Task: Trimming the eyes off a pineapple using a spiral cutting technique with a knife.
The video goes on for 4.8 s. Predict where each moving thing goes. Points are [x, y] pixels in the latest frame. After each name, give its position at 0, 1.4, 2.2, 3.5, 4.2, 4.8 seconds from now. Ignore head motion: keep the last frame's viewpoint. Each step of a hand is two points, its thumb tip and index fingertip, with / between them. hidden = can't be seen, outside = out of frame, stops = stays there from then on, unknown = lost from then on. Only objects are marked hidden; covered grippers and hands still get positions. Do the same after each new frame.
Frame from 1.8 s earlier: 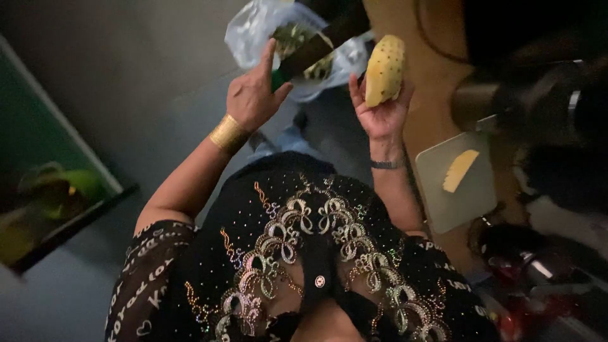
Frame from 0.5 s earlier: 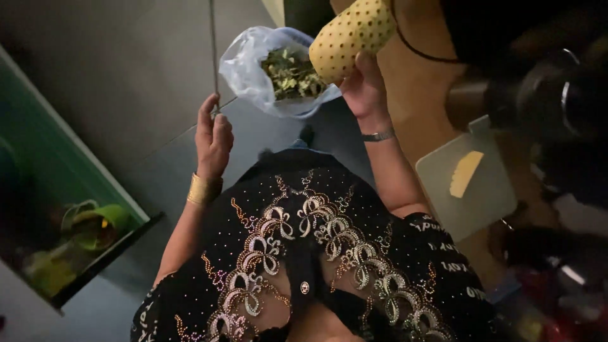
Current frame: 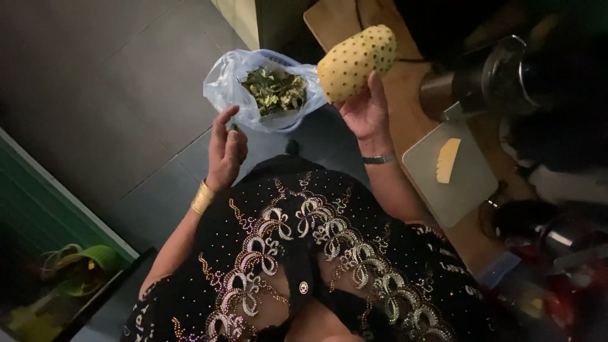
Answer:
peeled pineapple: [357, 63] [403, 32] [387, 34] [389, 43] [382, 47] [386, 40]
long knife with green handle: [234, 116] [332, 74] [320, 50] [325, 79] [322, 76] [316, 58]
left hand: [236, 133]/[239, 111] [291, 125]/[309, 116] [284, 116]/[318, 120] [295, 123]/[308, 121] [294, 122]/[306, 121] [279, 111]/[312, 135]
right hand: [373, 77]/[358, 54] [420, 55]/[405, 21] [409, 59]/[389, 31] [384, 65]/[396, 30] [368, 72]/[394, 34] [375, 72]/[396, 30]

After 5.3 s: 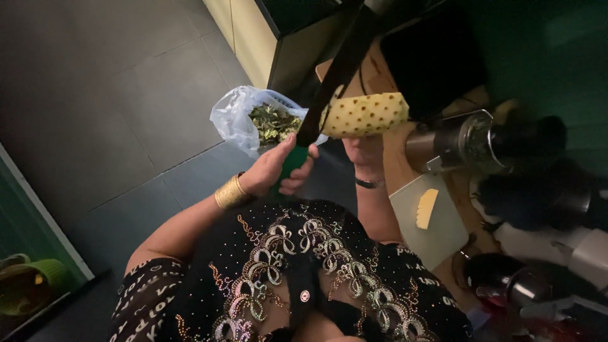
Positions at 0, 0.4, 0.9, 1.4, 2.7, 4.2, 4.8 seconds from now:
peeled pineapple: [364, 115] [376, 83] [374, 86] [374, 90] [344, 90] [360, 86] [368, 83]
long knife with green handle: [326, 93] [320, 108] [328, 116] [330, 125] [314, 102] [316, 106] [318, 102]
left hand: [293, 129]/[312, 158] [294, 142]/[305, 142] [301, 151]/[304, 149] [304, 161]/[298, 153] [290, 131]/[308, 149] [294, 138]/[301, 140] [291, 134]/[297, 174]
right hand: [355, 128]/[370, 95] [380, 95]/[376, 78] [385, 90]/[370, 87] [389, 84]/[372, 85] [361, 84]/[342, 90] [366, 92]/[369, 82] [381, 89]/[370, 81]

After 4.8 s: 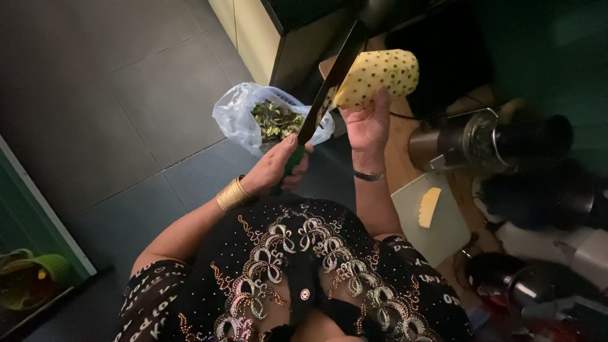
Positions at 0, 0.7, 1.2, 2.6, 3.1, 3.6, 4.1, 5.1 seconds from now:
peeled pineapple: [374, 79] [376, 83] [384, 83] [315, 108] [334, 96] [337, 95] [324, 99] [332, 95]
long knife with green handle: [323, 97] [318, 97] [323, 103] [279, 112] [307, 120] [307, 124] [314, 101] [306, 111]
left hand: [295, 130]/[301, 170] [291, 131]/[307, 149] [298, 138]/[299, 136] [267, 123]/[273, 133] [284, 152]/[277, 144] [284, 154]/[276, 147] [299, 130]/[287, 125] [281, 141]/[291, 151]
right hand: [388, 85]/[376, 76] [391, 86]/[379, 83] [396, 86]/[388, 83] [332, 111]/[313, 101] [347, 95]/[336, 95] [350, 94]/[335, 93] [337, 94]/[321, 94] [347, 90]/[335, 91]

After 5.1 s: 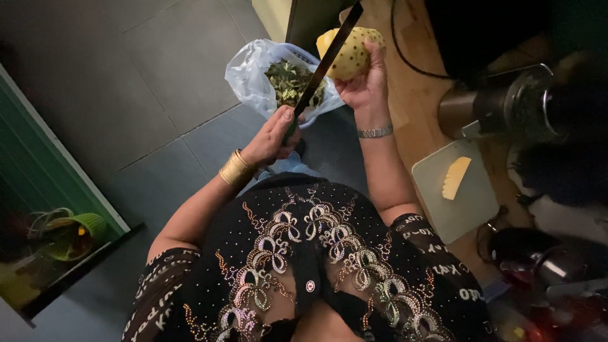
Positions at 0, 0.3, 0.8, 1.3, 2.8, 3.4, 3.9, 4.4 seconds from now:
peeled pineapple: [351, 52] [334, 68] [369, 49] [367, 48] [368, 50] [364, 57] stops
long knife with green handle: [318, 76] [316, 69] [334, 71] [332, 75] [320, 71] [325, 70] [334, 77] [318, 68]
left hand: [290, 111]/[302, 122] [296, 96]/[310, 108] [304, 116]/[304, 118] [304, 120]/[303, 122] [297, 102]/[313, 132] [299, 108]/[307, 116] [303, 118]/[303, 120] [292, 102]/[313, 117]
right hand: [368, 46]/[355, 47] [345, 61]/[338, 62] [373, 62]/[379, 44] [372, 62]/[377, 46] [378, 52]/[374, 48] [360, 76]/[369, 48] [357, 82]/[367, 55] [348, 85]/[365, 47]

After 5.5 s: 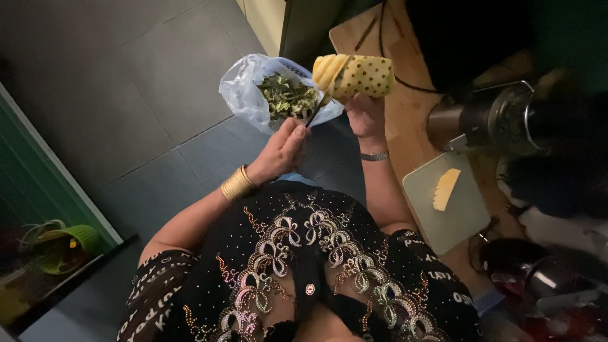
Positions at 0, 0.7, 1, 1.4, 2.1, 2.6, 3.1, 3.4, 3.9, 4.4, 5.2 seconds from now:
peeled pineapple: [353, 77] [349, 79] [344, 79] [356, 78] [344, 76] [354, 67] [353, 68] [340, 71] [353, 65] [352, 67] [347, 94]
long knife with green handle: [329, 91] [324, 98] [319, 84] [322, 94] [303, 86] [328, 94] [325, 93] [317, 83] [314, 90] [311, 94] [288, 103]
left hand: [302, 129]/[308, 133] [301, 131]/[304, 136] [293, 122]/[308, 140] [295, 117]/[305, 159] [286, 103]/[308, 123] [302, 126]/[300, 131] [297, 130]/[295, 134] [299, 111]/[302, 124] [290, 117]/[302, 135] [290, 119]/[302, 139] [278, 107]/[288, 128]
right hand: [351, 95]/[366, 65] [348, 101]/[357, 76] [342, 99]/[360, 70] [345, 96]/[369, 61] [333, 90]/[347, 64] [365, 73]/[358, 66] [363, 75]/[358, 67] [345, 78]/[350, 68] [363, 70]/[358, 65] [362, 75]/[360, 63] [369, 95]/[343, 82]

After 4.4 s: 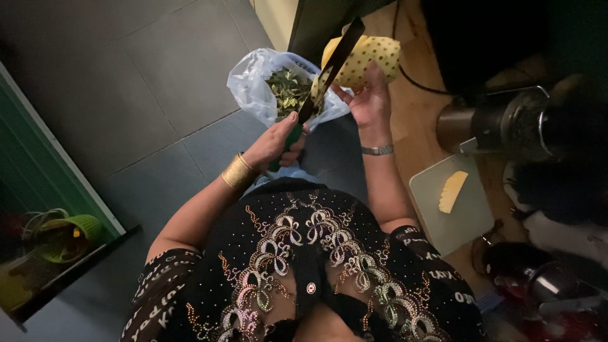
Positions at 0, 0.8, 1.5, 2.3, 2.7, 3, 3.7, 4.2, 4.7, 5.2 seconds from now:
peeled pineapple: [361, 62] [355, 90] [317, 93] [314, 93] [329, 83] [333, 78] [319, 83] [327, 75] [330, 79] [346, 78]
long knife with green handle: [318, 89] [294, 98] [284, 100] [274, 96] [308, 106] [306, 107] [307, 88] [299, 95] [301, 100] [310, 90]
left hand: [295, 114]/[307, 135] [284, 102]/[293, 123] [272, 107]/[280, 126] [262, 104]/[272, 124] [288, 138]/[279, 136] [285, 138]/[276, 134] [289, 126]/[280, 123] [278, 121]/[287, 131] [279, 127]/[289, 141] [291, 122]/[289, 123]
right hand: [371, 71]/[369, 58] [377, 92]/[351, 77] [337, 94]/[316, 85] [331, 95]/[316, 93] [346, 81]/[334, 84] [352, 73]/[338, 79] [335, 73]/[325, 76] [345, 68]/[337, 74] [348, 73]/[341, 79] [365, 73]/[353, 82]

